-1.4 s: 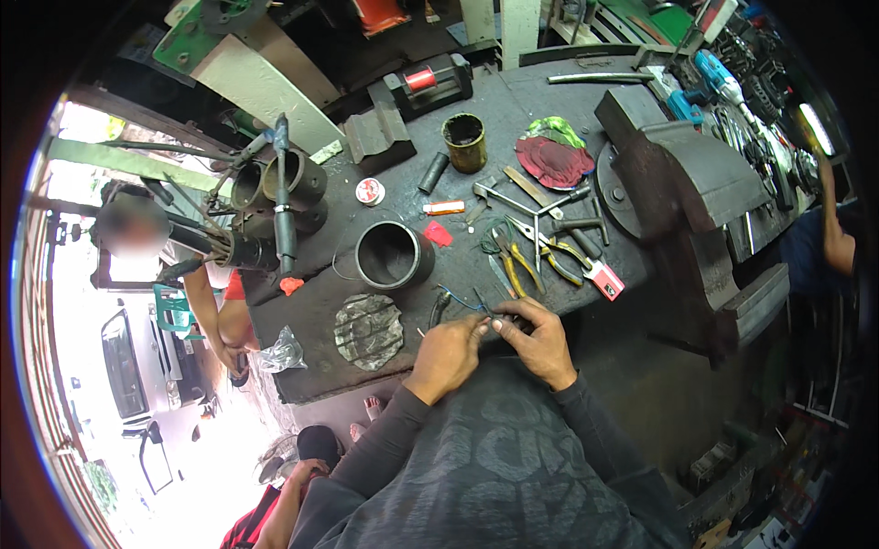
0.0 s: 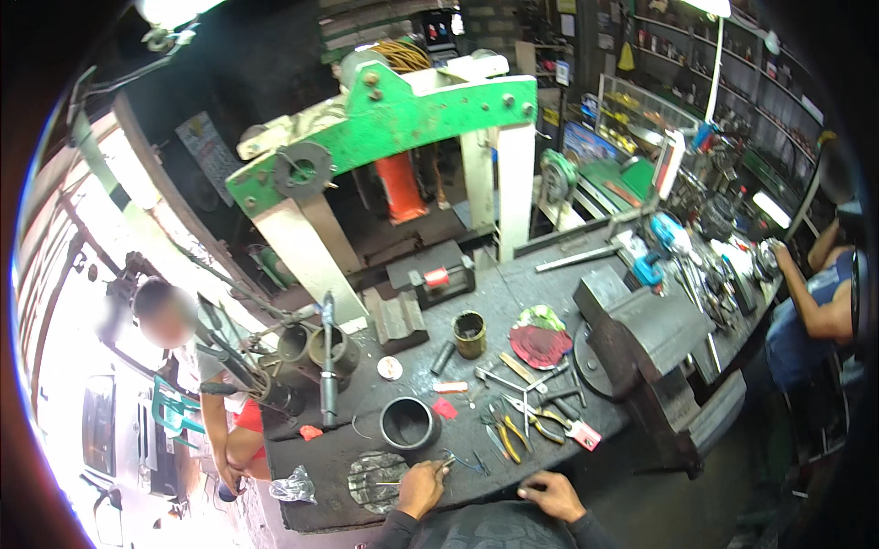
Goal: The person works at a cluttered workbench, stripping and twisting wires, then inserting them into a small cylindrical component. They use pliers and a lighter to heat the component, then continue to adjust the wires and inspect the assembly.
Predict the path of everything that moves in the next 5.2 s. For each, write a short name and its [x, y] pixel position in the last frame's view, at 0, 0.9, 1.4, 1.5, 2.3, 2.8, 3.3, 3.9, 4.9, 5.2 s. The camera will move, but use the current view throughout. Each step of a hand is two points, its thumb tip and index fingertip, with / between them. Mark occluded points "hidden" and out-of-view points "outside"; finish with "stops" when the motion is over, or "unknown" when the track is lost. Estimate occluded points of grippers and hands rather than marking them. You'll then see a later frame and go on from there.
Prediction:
left hand: [447, 470]/[445, 464] [461, 489]/[445, 480] [482, 512]/[472, 514] [496, 511]/[485, 512] [619, 535]/[601, 530] [670, 497]/[666, 495] [748, 448]/[744, 444] [774, 413]/[768, 413] [792, 329]/[790, 329] [790, 316]/[786, 315]
right hand: [521, 491]/[525, 485] [568, 501]/[569, 499] [569, 537]/[571, 534] outside/[581, 545] outside [740, 536]/[738, 534] [785, 482]/[782, 483] [807, 421]/[805, 422] [803, 350]/[799, 350] [807, 330]/[805, 328]

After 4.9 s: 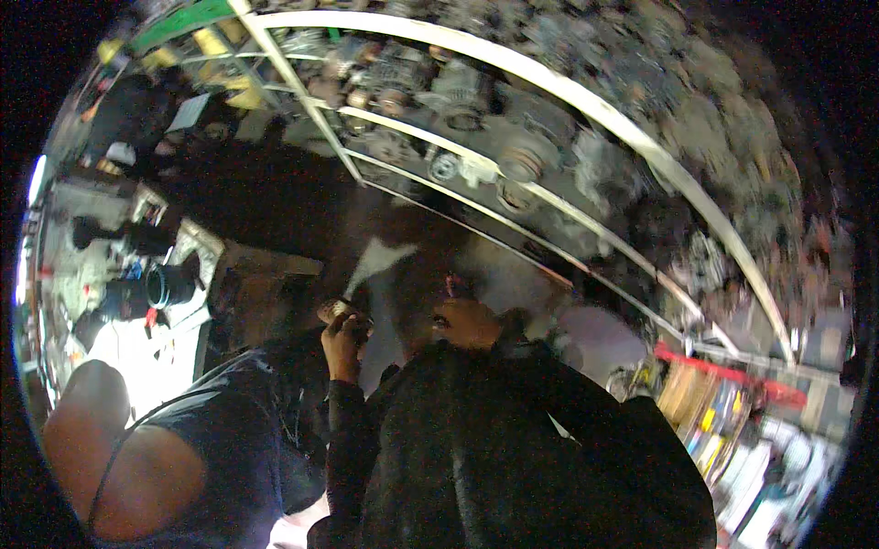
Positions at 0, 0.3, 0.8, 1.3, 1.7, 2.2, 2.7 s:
left hand: [359, 318]/[360, 311] [338, 294]/[334, 290] [289, 291]/[284, 298] [270, 319]/[261, 326] [275, 320]/[260, 329] [334, 320]/[310, 320] [391, 379]/[385, 367]
right hand: [437, 330]/[439, 316] [446, 271]/[442, 261] [347, 283]/[346, 278] [286, 294]/[275, 280] [345, 300]/[339, 293] [392, 282]/[392, 276] [462, 303]/[466, 301]

